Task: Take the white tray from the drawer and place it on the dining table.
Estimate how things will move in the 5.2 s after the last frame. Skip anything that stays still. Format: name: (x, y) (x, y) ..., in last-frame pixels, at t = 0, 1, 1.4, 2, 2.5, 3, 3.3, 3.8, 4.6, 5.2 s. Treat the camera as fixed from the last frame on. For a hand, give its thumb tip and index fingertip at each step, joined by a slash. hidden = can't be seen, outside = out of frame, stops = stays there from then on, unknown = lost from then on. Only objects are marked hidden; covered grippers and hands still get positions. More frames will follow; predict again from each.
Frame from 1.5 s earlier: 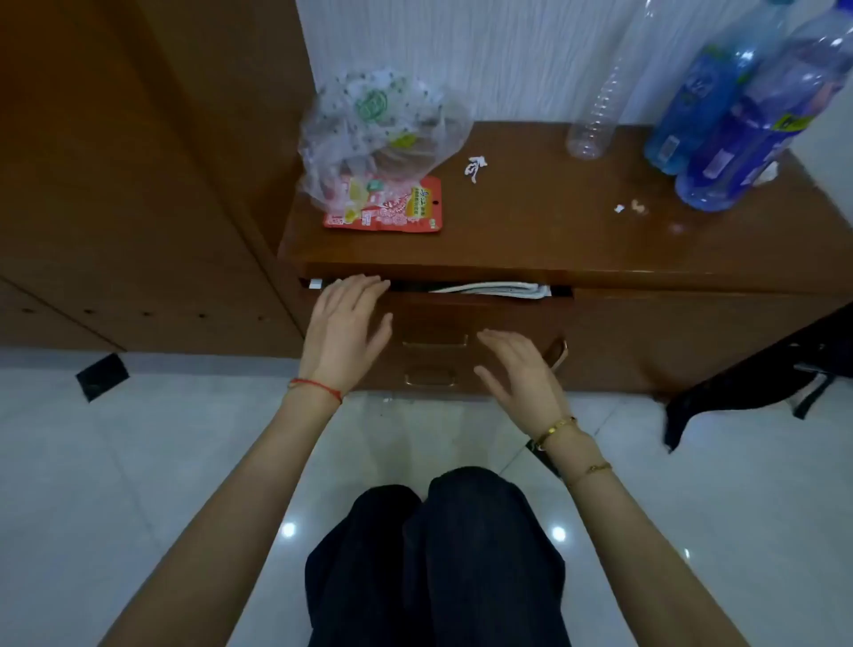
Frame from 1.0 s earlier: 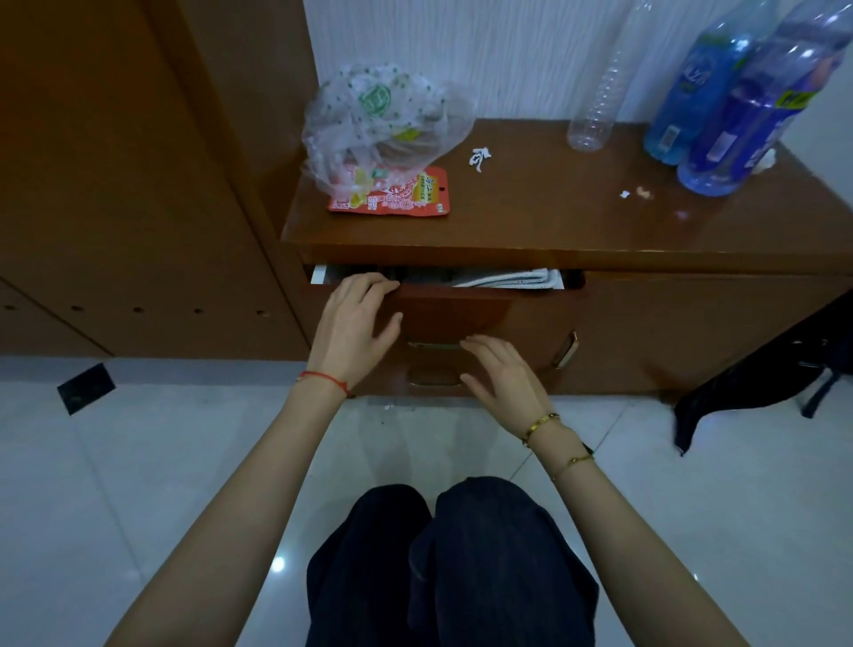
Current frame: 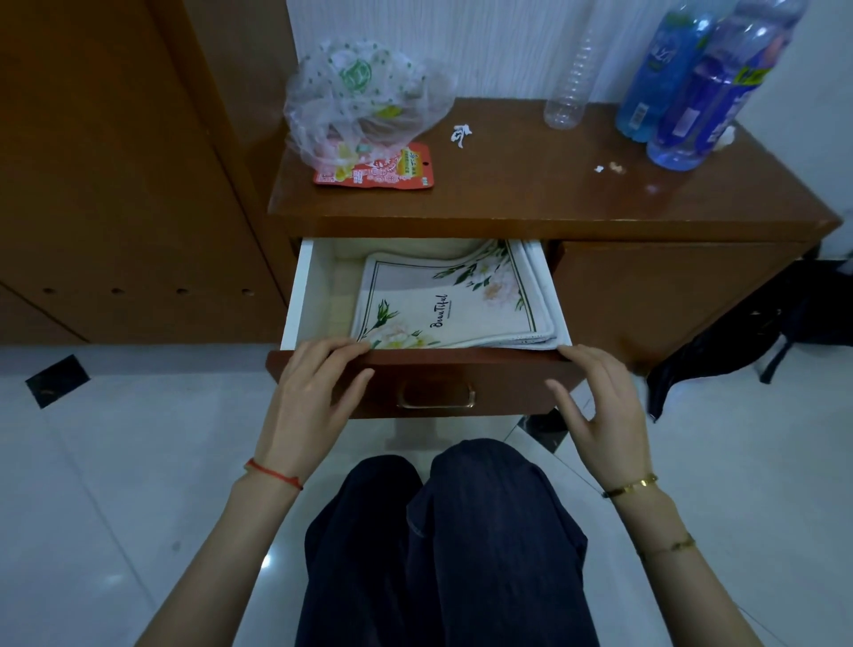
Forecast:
wooden drawer with white interior: (428, 323) (432, 296) (432, 296) (432, 296) (432, 296) (432, 296) (432, 296) (432, 296) (432, 296) hidden
white floral tray with 'Beautiful' lettering: (450, 302) (446, 294) (444, 296) (459, 295) (474, 272) hidden hidden hidden hidden hidden
left hand: (368, 370)/(364, 344) (375, 333)/(354, 353) (372, 340)/(362, 351) (364, 343)/(356, 332) (326, 344)/(324, 312) unknown
right hand: (552, 382)/(563, 350) (533, 311)/(548, 287) (535, 316)/(552, 298) (574, 324)/(584, 307) (627, 324)/(618, 296) unknown

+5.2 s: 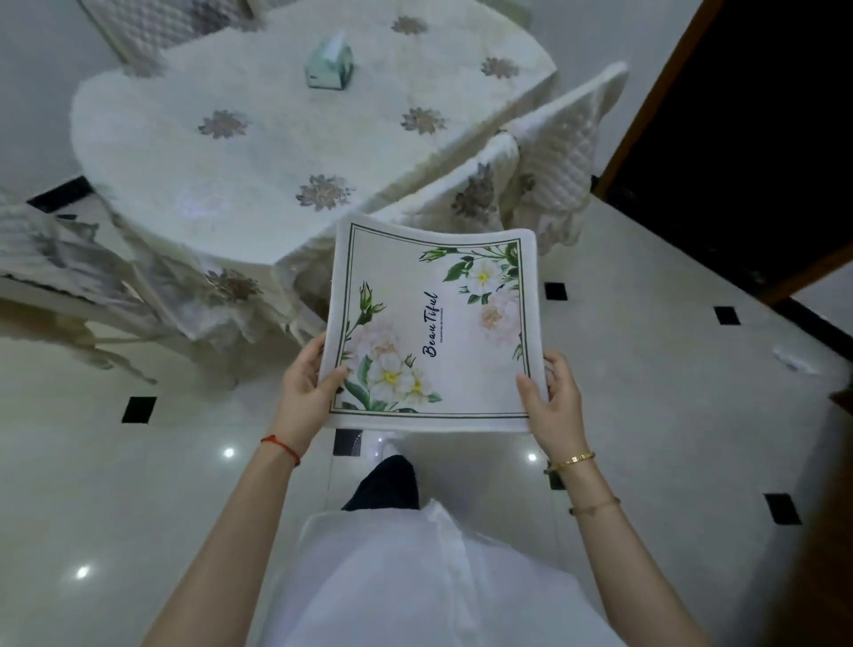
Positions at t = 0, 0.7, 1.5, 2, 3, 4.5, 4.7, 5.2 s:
white floral tray with 'Beautiful' lettering: (435, 327) (323, 142) (312, 148) (317, 156) stops
left hand: (346, 370)/(343, 337) (263, 175)/(246, 157) (284, 167)/(263, 168) (296, 180)/(271, 177) (281, 162)/(255, 158) (291, 152)/(265, 139) (285, 162)/(256, 150) (321, 178)/(294, 164)
right hand: (520, 379)/(529, 357) (392, 141)/(396, 120) (364, 123)/(362, 113) (370, 134)/(370, 126) (358, 129)/(359, 111) (322, 134)/(312, 116) (341, 126)/(337, 110) (348, 162)/(334, 145)

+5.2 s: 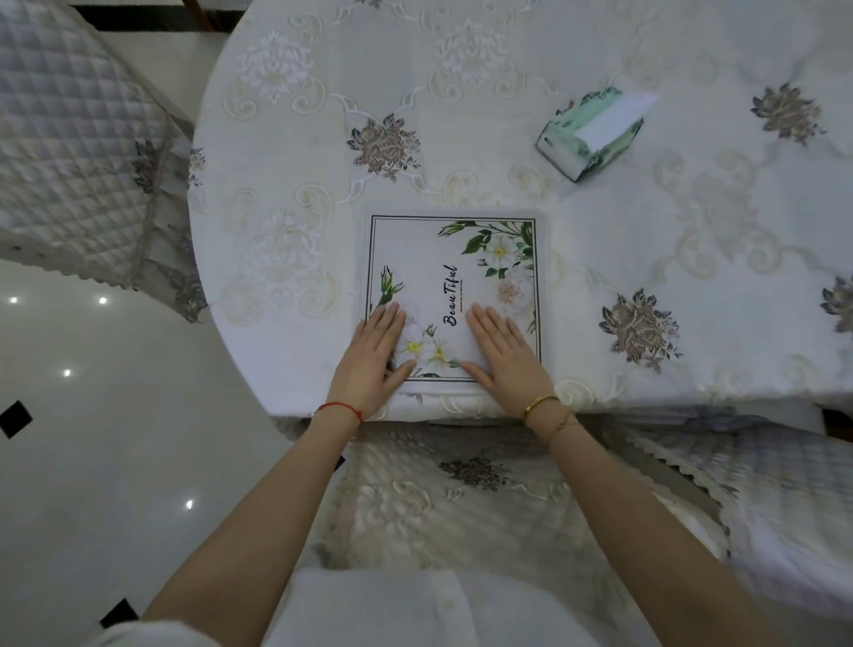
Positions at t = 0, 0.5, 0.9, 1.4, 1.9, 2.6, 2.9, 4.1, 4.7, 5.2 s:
left hand: (413, 358)/(399, 310) (420, 375)/(407, 328) (399, 384)/(385, 336) (415, 338)/(402, 290) (429, 269)/(421, 227) (408, 244)/(386, 201) (427, 251)/(415, 204) (398, 356)/(378, 309) (413, 385)/(392, 336) (389, 397)/(377, 355)
right hand: (465, 360)/(475, 313) (467, 377)/(476, 330) (526, 384)/(544, 339) (470, 327)/(480, 282) (453, 270)/(462, 229) (500, 250)/(520, 213) (464, 258)/(480, 213) (507, 352)/(525, 308) (483, 384)/(508, 336) (547, 395)/(561, 356)

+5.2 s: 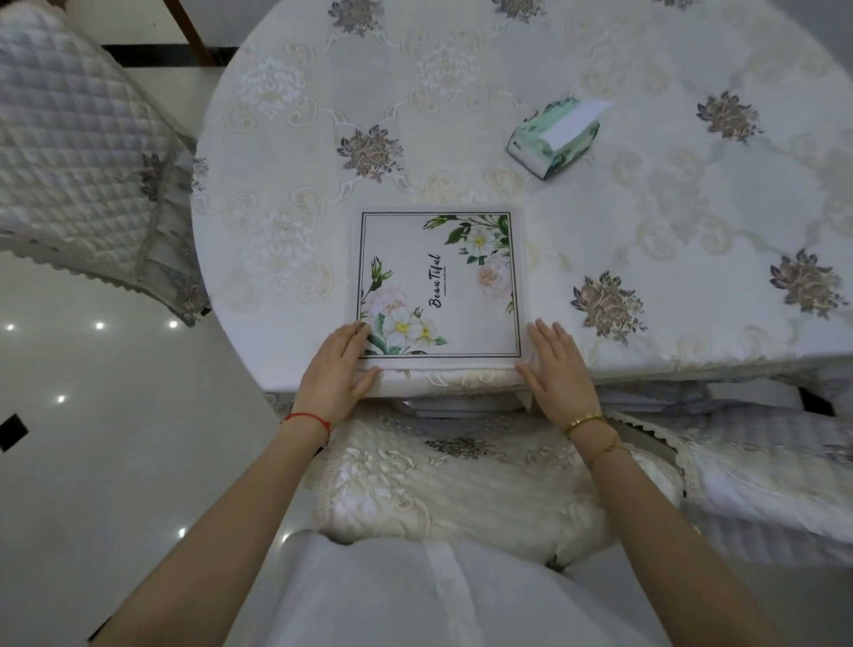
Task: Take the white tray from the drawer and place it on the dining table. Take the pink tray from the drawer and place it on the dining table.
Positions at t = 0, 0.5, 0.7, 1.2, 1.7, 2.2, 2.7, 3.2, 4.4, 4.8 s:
left hand: (374, 367)/(363, 329) (371, 361)/(369, 330) (364, 368)/(372, 338) (343, 452)/(368, 431) outside outside outside outside outside outside
right hand: (518, 360)/(532, 327) (541, 389)/(554, 359) (537, 420)/(556, 390) outside outside outside outside outside outside outside

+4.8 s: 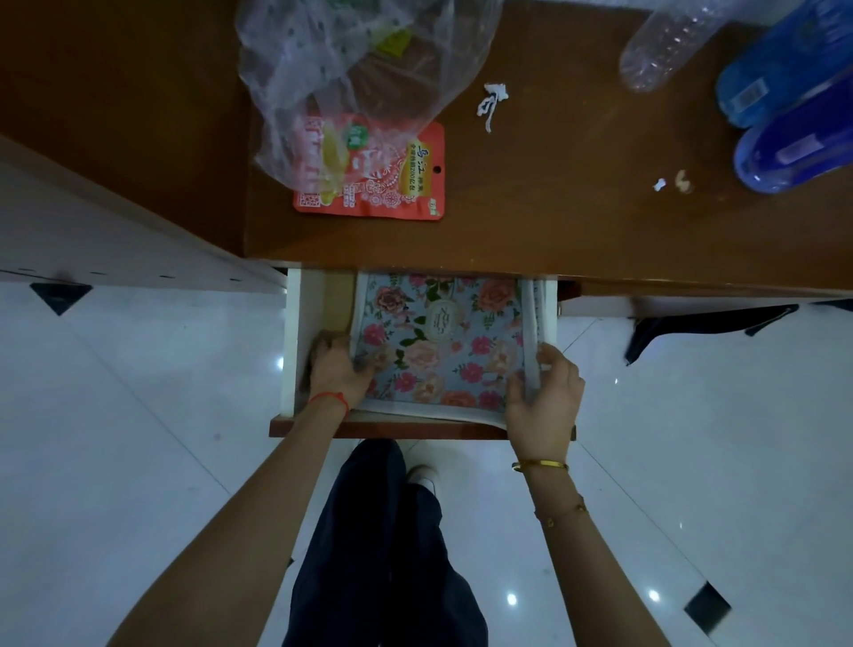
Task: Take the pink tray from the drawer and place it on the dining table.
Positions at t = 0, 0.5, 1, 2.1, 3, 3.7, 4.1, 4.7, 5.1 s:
pink and blue floral tray: (443, 344) (438, 344) (444, 381) hidden hidden hidden hidden hidden hidden
left hand: (368, 362)/(353, 347) (350, 338)/(351, 317) (346, 401)/(348, 382) unknown
right hand: (512, 374)/(539, 350) (514, 389)/(542, 361) (537, 428)/(555, 402) unknown

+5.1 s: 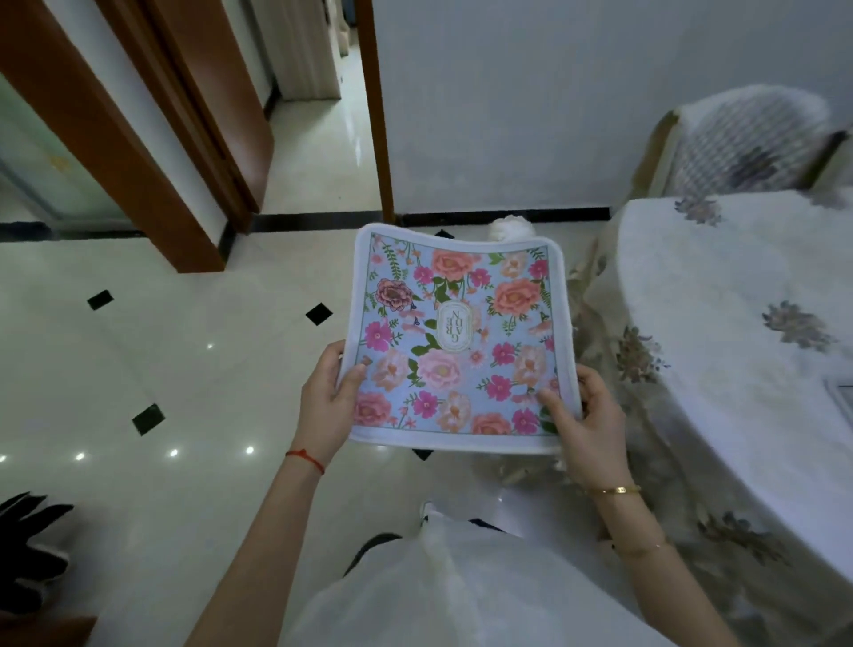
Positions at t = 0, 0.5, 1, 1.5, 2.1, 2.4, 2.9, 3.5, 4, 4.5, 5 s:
pink and blue floral tray: (456, 339) (541, 252) (600, 248) (683, 272) (709, 317) stops
left hand: (361, 363)/(364, 346) (467, 229)/(476, 220) (549, 198)/(557, 196) (642, 216)/(650, 216) (681, 259)/(685, 262) (673, 266)/(676, 269) (671, 267)/(682, 263) (721, 274)/(741, 268) (743, 292)/(761, 280) (731, 293)/(757, 283) (698, 283)/(725, 272)
right hand: (538, 389)/(554, 372) (586, 301)/(606, 296) (611, 292)/(632, 290) (687, 312)/(708, 316) (716, 349)/(732, 360) (709, 357)/(726, 372) (703, 358)/(726, 375) (746, 317)/(770, 324) (746, 309)/(785, 316) (741, 309)/(776, 310) (743, 341)/(782, 352)

